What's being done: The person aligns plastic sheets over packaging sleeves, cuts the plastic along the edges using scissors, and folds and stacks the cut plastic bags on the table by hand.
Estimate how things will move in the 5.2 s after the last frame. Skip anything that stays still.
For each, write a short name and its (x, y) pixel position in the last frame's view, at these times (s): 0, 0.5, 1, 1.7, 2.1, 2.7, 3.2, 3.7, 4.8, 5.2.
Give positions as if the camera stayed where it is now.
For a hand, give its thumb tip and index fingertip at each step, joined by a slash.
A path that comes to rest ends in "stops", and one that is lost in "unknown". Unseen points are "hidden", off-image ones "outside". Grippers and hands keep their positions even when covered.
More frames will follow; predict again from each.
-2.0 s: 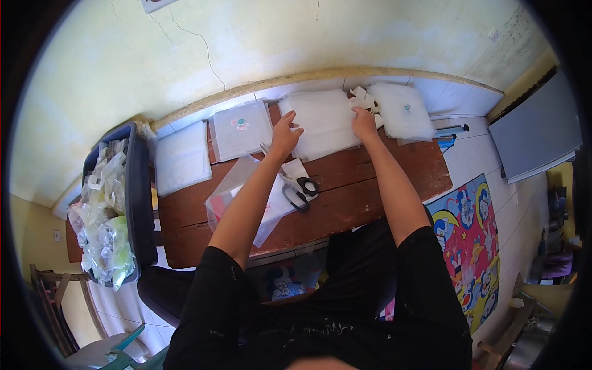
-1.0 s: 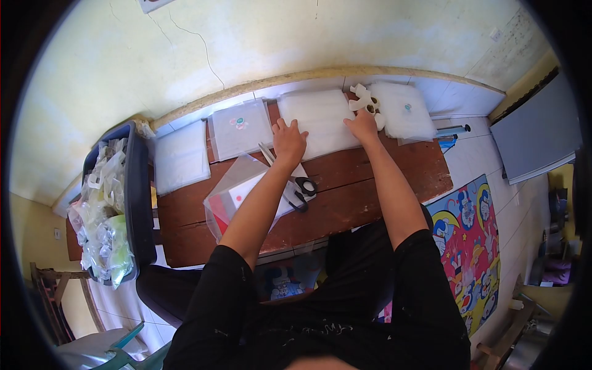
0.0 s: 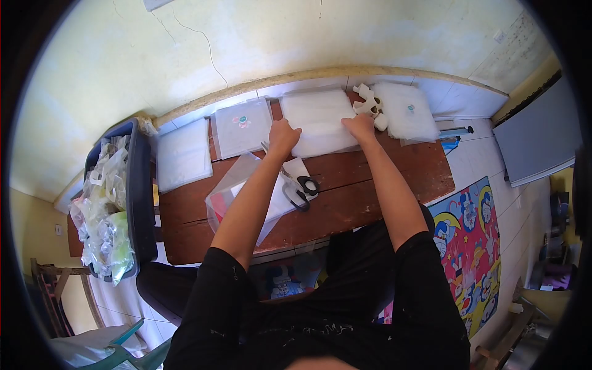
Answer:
thick stack of plain white plastic bags: (320, 122) (319, 122) (319, 122) (318, 123) (317, 122) (319, 118) (321, 121) (322, 123) (324, 134) (323, 132)
left hand: (300, 130)/(287, 126) (297, 134)/(288, 125) (299, 131)/(288, 126) (298, 131)/(285, 131) (295, 131)/(284, 129) (295, 130)/(282, 127) (296, 131)/(283, 127) (294, 130)/(281, 127) (304, 118)/(299, 116) (301, 122)/(297, 123)
right hand: (344, 122)/(355, 122) (340, 121)/(352, 123) (338, 120)/(339, 118) (342, 119)/(352, 114) (333, 112)/(343, 112) (332, 109)/(333, 104) (338, 113)/(343, 115) (347, 126)/(351, 118) (346, 123)/(346, 120) (344, 130)/(348, 126)

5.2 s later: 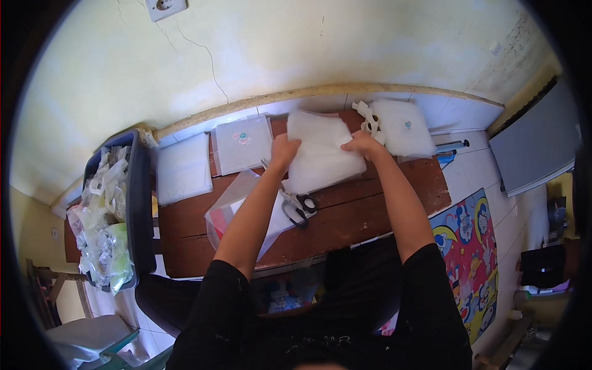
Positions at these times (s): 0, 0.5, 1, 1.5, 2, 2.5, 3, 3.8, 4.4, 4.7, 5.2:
thick stack of plain white plastic bags: (322, 150) (320, 153) (314, 143) (321, 144) (324, 143) (329, 147) (326, 159) (325, 155) (322, 125) (320, 126) (319, 129)
left hand: (301, 140)/(297, 141) (301, 149)/(297, 138) (292, 148)/(287, 142) (305, 152)/(296, 147) (278, 122)/(287, 135) (280, 122)/(296, 143) (309, 151)/(306, 152) (304, 154)/(298, 148) (300, 132)/(297, 121) (301, 131)/(296, 122) (286, 120)/(290, 121)
right hand: (343, 148)/(346, 144) (338, 158)/(346, 145) (350, 134)/(345, 137) (335, 155)/(339, 151) (343, 153)/(341, 147) (348, 157)/(343, 146) (347, 157)/(345, 151) (344, 164)/(341, 155) (341, 139)/(344, 130) (339, 140)/(345, 127) (341, 136)/(344, 129)

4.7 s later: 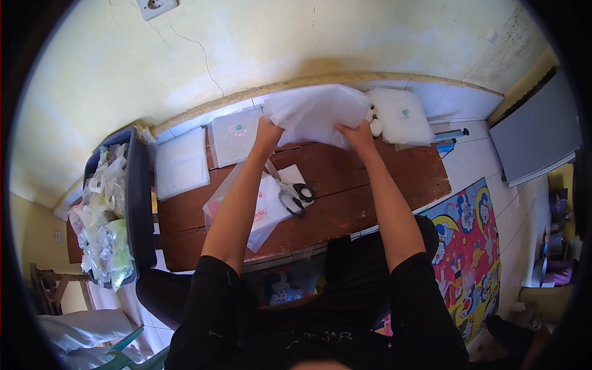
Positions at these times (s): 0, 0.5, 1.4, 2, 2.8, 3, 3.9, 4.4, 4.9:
thick stack of plain white plastic bags: (314, 115) (313, 118) (312, 145) (312, 144) (317, 128) (318, 126) stops
left hand: (296, 120)/(290, 111) (280, 110)/(285, 110) (292, 134)/(287, 141) (287, 143)/(285, 144) (292, 122)/(292, 114) (293, 118)/(294, 111) (283, 119)/(284, 114) (286, 124)/(278, 117) (291, 143)/(284, 132)
right hand: (334, 129)/(341, 116) (336, 124)/(339, 118) (333, 143)/(332, 140) (336, 146)/(338, 142) (327, 142)/(333, 138) (325, 142)/(330, 138) (335, 137)/(336, 139) (343, 140)/(347, 138) (346, 141)/(354, 141)

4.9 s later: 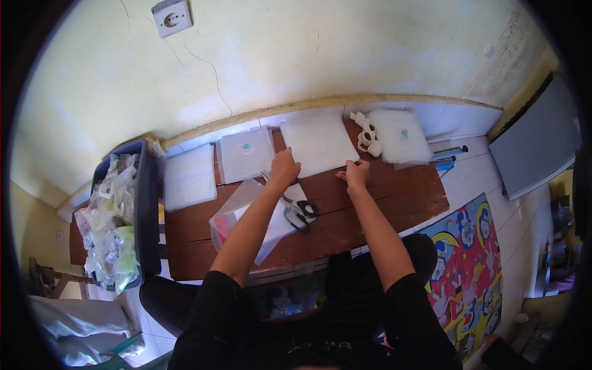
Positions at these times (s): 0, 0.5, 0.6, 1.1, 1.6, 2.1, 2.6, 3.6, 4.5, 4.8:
clear plastic sheet: (249, 222) (249, 222) (249, 222) (254, 222) (245, 224) (205, 197) (185, 178) stops
red and white printed packaging sleeve: (264, 217) (264, 217) (264, 217) (264, 217) (264, 217) (264, 217) (264, 217) (264, 217) (228, 232) (213, 231)
black-handled scissors: (292, 205) (292, 205) (292, 205) (292, 205) (292, 205) (292, 205) (292, 205) (292, 205) (254, 218) (262, 214)
left hand: (296, 163)/(289, 152) (272, 205)/(267, 190) (266, 214)/(261, 198) (229, 227)/(219, 209) (213, 217)/(211, 205) (189, 209)/(189, 202) (172, 195)/(170, 193) (197, 201)/(193, 193) (219, 228)/(219, 217) (199, 229)/(202, 219)
right hand: (347, 161)/(354, 161) (300, 180)/(301, 176) (290, 186)/(292, 182) (282, 210)/(283, 197) (271, 214)/(271, 200) (222, 189)/(223, 180) (200, 156)/(200, 150) (236, 182)/(236, 174) (254, 235)/(264, 217) (266, 229)/(270, 212)

